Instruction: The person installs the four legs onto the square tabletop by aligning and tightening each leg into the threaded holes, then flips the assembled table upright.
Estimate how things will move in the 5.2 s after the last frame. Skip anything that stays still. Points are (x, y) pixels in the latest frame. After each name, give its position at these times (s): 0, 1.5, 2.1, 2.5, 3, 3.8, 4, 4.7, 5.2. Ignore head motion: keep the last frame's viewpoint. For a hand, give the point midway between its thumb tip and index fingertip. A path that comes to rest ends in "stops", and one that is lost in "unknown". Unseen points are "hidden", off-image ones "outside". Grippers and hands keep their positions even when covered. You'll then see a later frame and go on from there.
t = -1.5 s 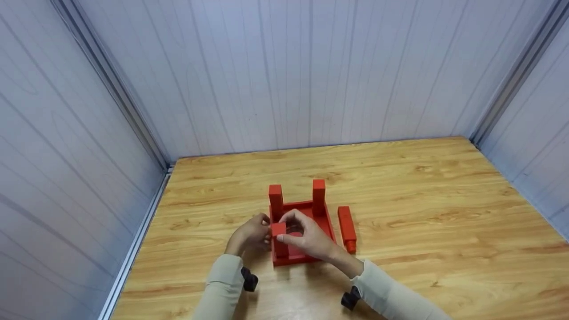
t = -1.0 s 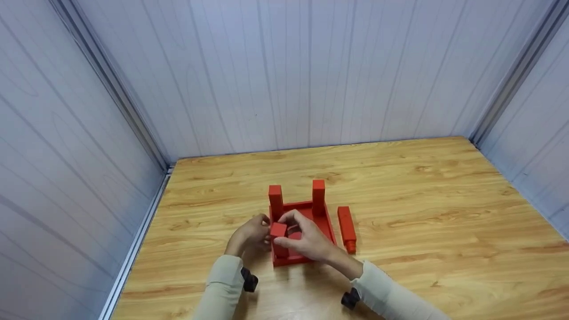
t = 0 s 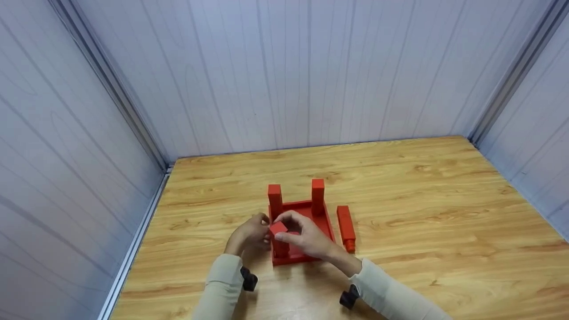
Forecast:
right hand: (272, 228) (273, 229) (273, 228) (274, 227) (295, 208) (331, 192) (335, 194) (345, 200) (342, 208)

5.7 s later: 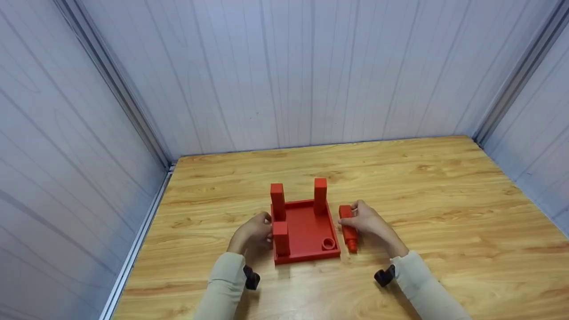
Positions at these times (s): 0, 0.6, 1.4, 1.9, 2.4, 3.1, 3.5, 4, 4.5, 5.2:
red table leg: (349, 228) (351, 224) (346, 211) (340, 211) (332, 220) (329, 228) stops
right hand: (342, 214) (347, 209) (346, 193) (339, 195) (328, 205) (326, 218) (325, 222) stops

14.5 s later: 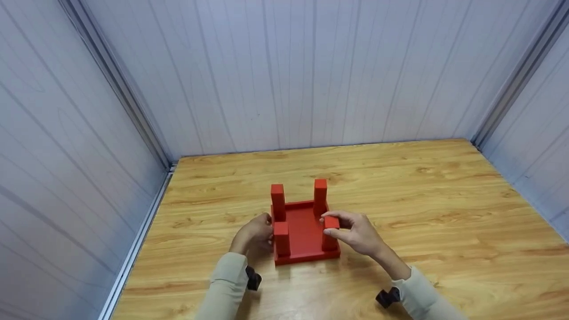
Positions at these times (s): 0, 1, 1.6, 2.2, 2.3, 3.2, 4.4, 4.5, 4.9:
red square tabletop: (305, 231) (305, 231) (305, 231) (305, 230) (305, 229) (306, 225) (309, 205) (309, 202) (312, 192)
red table leg: (282, 240) (282, 240) (282, 240) (282, 242) (283, 243) (285, 246) (289, 246) (289, 245) (290, 250)
red table leg: (331, 233) (330, 233) (330, 233) (331, 234) (332, 235) (335, 240) (339, 242) (339, 241) (336, 237)
left hand: (274, 226) (273, 225) (275, 224) (274, 221) (274, 220) (275, 215) (276, 199) stops
right hand: (320, 223) (332, 203) (331, 213) (327, 213) (326, 213) (330, 212) (336, 195) (337, 193) (340, 192)

